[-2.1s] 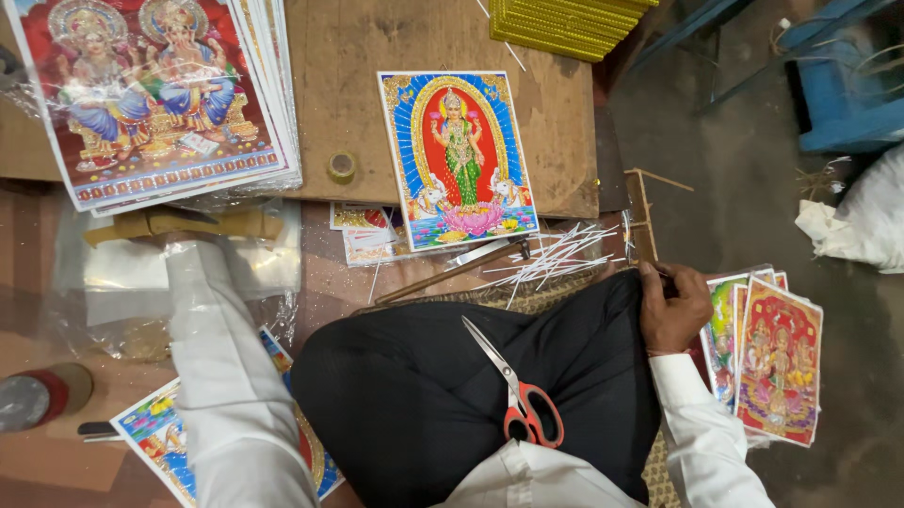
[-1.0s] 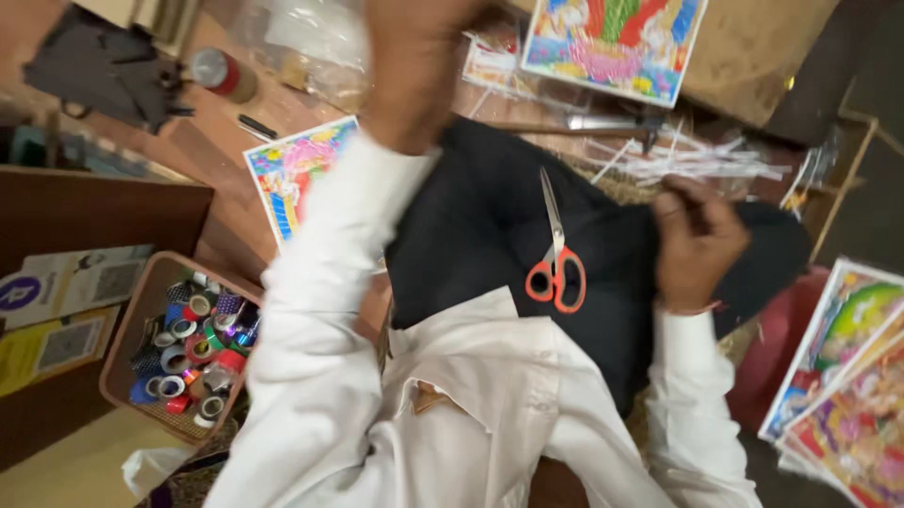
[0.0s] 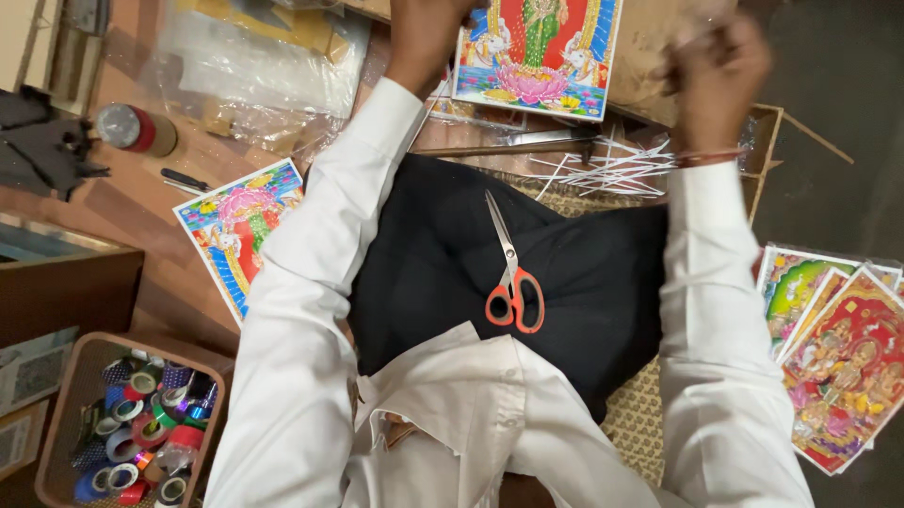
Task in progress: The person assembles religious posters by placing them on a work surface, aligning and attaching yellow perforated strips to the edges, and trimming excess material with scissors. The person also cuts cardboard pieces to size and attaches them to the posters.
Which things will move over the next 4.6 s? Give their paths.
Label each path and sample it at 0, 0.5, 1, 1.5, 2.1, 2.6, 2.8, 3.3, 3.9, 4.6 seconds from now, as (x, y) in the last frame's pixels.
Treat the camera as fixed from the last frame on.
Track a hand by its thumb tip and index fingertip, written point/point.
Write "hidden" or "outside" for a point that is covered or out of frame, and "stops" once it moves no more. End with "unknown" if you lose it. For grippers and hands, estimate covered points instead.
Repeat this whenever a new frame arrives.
blue-arch goddess poster on cardboard: (537, 54) (533, 82) (532, 89) (533, 84) (533, 79) (532, 91) (533, 92) (534, 91) (533, 85) (537, 77)
clear plastic sheet: (579, 35) (533, 82) hidden hidden hidden hidden hidden hidden hidden hidden
left hand: outside (457, 50)/(447, 53) (465, 105)/(470, 63) (467, 102)/(466, 55) (474, 105)/(459, 58) (471, 104)/(456, 76) (474, 104)/(461, 74) (472, 100)/(459, 76) (465, 101)/(452, 83) (469, 89)/(459, 66)
right hand: (681, 27)/(694, 17) (586, 94)/(616, 71) (576, 125)/(598, 93) (581, 121)/(597, 93) (583, 123)/(601, 91) (588, 125)/(603, 121) (583, 132)/(577, 128) (583, 121)/(576, 121) (578, 123)/(605, 96) (581, 118)/(600, 93)

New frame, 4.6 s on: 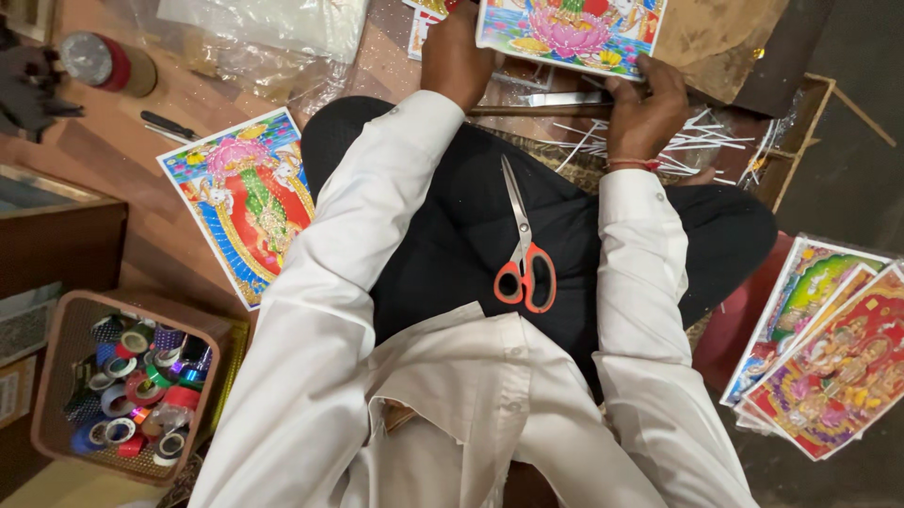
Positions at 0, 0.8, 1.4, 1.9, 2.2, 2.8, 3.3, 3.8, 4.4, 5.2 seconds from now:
blue-arch goddess poster on cardboard: (571, 34) (569, 35) (568, 34) (566, 44) (568, 43) (568, 47) (566, 52) (567, 51) (564, 56) (569, 59)
yellow dotted tape roll: hidden hidden hidden hidden (492, 69) (491, 73) (490, 73) (488, 74) (484, 75) (536, 119)
right hand: (615, 86)/(640, 58) (616, 87)/(638, 61) (633, 83)/(683, 50) (620, 85)/(656, 65) (613, 86)/(653, 60) (614, 83)/(643, 59) (610, 80)/(651, 53) (613, 79)/(648, 55) (611, 79)/(653, 53) (568, 121)/(562, 114)

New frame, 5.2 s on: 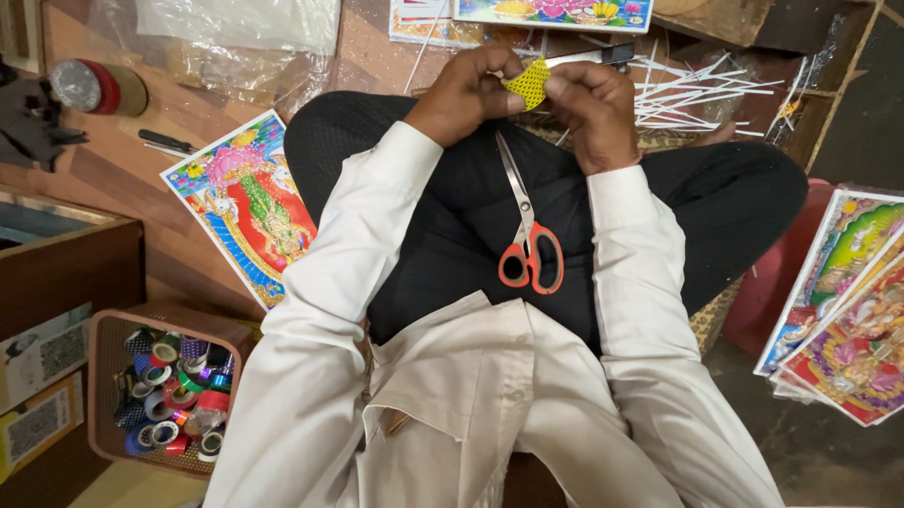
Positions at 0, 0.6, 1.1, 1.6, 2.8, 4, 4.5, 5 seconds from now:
yellow dotted tape roll: (524, 85) (478, 76) (416, 50) (424, 43) hidden hidden hidden hidden
yellow dotted tape strip: hidden (552, 67) (540, 56) (542, 53) (545, 46) (556, 39) (561, 39) (553, 40)
left hand: (522, 106)/(518, 83) (503, 85)/(480, 64) (451, 49)/(414, 41) (451, 38)/(442, 35) (457, 26)/(441, 24) (475, 25)/(464, 18) stops
right hand: (558, 83)/(552, 75) (609, 52)/(617, 57) (639, 49)/(639, 60) (640, 51)/(637, 62) (647, 43)/(641, 64) (675, 16)/outside (555, 108)/(616, 15) (642, 21)/outside

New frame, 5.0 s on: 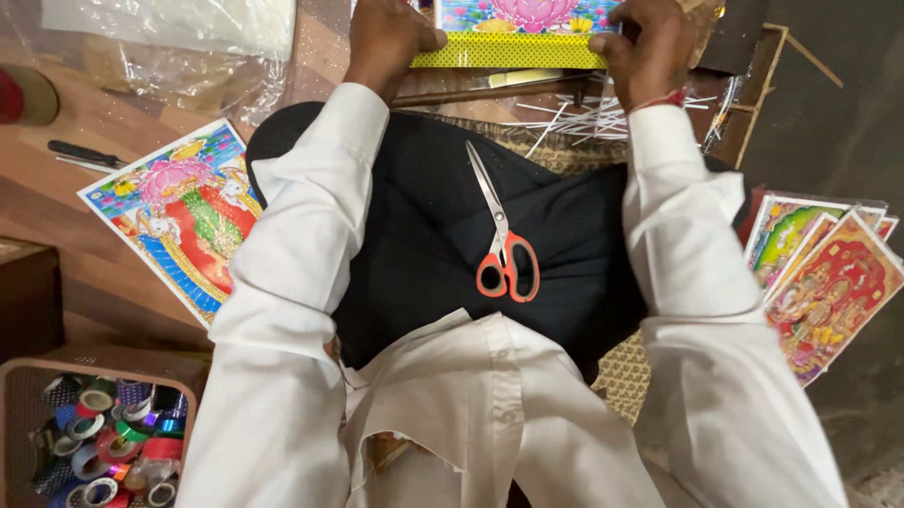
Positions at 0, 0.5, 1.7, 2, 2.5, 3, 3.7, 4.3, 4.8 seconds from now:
blue-arch goddess poster on cardboard: (525, 20) (525, 20) outside (553, 17) stops
orange-handled scissors: (501, 231) (501, 231) (476, 228) (482, 169) (474, 132) (472, 133) (472, 134) (471, 128) (494, 228)
yellow dotted tape roll: hidden hidden hidden (454, 46) (454, 47) (452, 48) (454, 46) (450, 45) outside
yellow dotted tape strip: (517, 51) (520, 51) (546, 50) (551, 42) (558, 42) (556, 42) (558, 42) (555, 41) (549, 45)
left hand: (441, 32)/(429, 21) (443, 33)/(430, 27) (448, 34)/outside (452, 28)/outside (446, 30)/outside (441, 23)/outside stops
right hand: (600, 36)/(618, 11) (634, 51)/(618, 31) (473, 249)/(468, 231) (483, 199)/(462, 189) (475, 147)/(457, 143) (466, 157)/(455, 146) (477, 148)/(453, 147) (471, 150)/(454, 143) (488, 260)/(495, 213)

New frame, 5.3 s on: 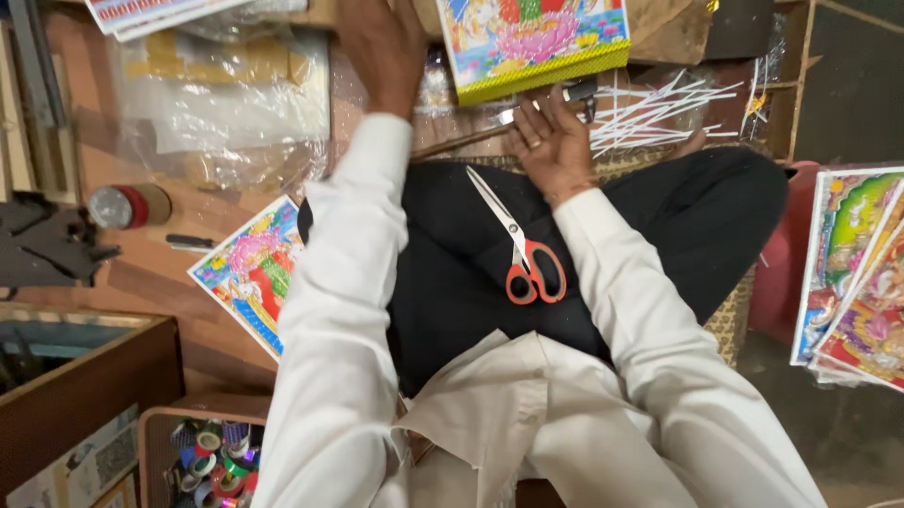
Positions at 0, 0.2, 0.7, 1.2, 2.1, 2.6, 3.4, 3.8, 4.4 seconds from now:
blue-arch goddess poster on cardboard: (534, 40) (532, 22) (676, 42) (717, 186) (729, 197) (703, 183) (706, 185) (715, 188) (715, 183)
yellow dotted tape roll: (380, 8) outside stops
yellow dotted tape strip: (544, 75) (544, 73) (781, 128) (852, 176) (846, 185) (875, 117) (818, 211) (861, 148) (858, 121)
left hand: outside (454, 33)/(434, 27) (509, 6)/outside (601, 157)/(607, 131) (589, 176)/(593, 159) (587, 159)/(591, 142) (595, 158)/(599, 142) (592, 159)/(597, 145) (584, 153)/(590, 133)
right hand: (552, 89)/(533, 86) (531, 52)/(519, 43) (726, 171)/(721, 122) (746, 207)/(864, 185) (691, 231)/(804, 228) (767, 158)/(863, 129) (752, 135)/(864, 112) (777, 175)/(867, 140) (783, 130)/(885, 92)

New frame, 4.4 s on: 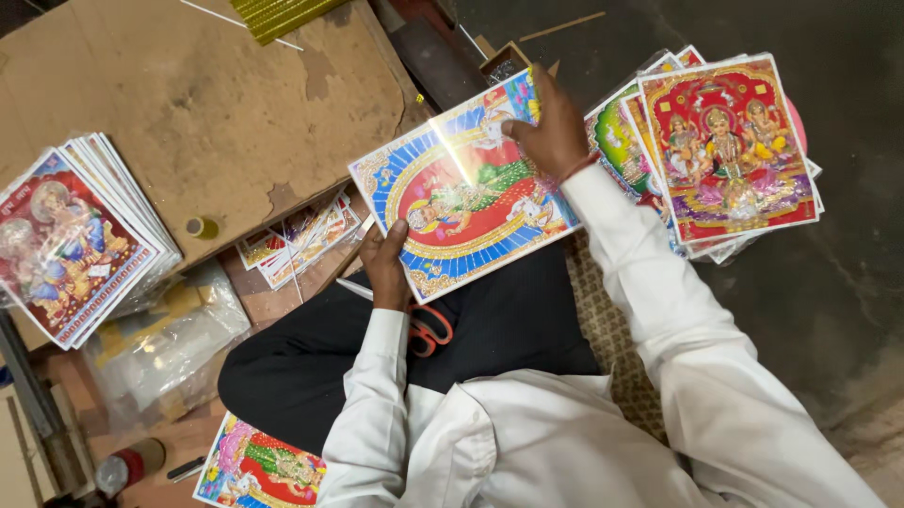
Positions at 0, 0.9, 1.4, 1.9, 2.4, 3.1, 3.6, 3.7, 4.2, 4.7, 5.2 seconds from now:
blue-arch goddess poster on cardboard: (469, 188) (473, 178) (439, 168) (436, 186) (387, 197) (388, 232) (354, 148) (324, 178) (348, 203) (365, 216) (361, 150)
yellow dotted tape strip: (534, 93) (556, 126) (474, 145) (463, 168) (373, 176) (376, 201) (319, 94) (292, 110) (306, 121) (329, 154) (386, 32)
left hand: (401, 224)/(400, 209) (390, 221)/(399, 207) (398, 223)/(419, 207) (404, 238)/(423, 224) (404, 256)/(427, 251) (400, 265)/(413, 267) (400, 259)/(412, 264) (399, 258)/(409, 263) (407, 263)/(419, 269) (406, 277)/(423, 282) (333, 253)/(346, 236)
right hand: (506, 127)/(539, 69) (597, 219)/(569, 185) (457, 160)/outside (415, 47)/(398, 17) (383, 28)/(370, 28) (264, 138)/(224, 110) (267, 432)/(151, 297) (310, 275)/(241, 153) (320, 72)/(332, 6) (355, 25)/(339, 37) (422, 38)/(399, 43)

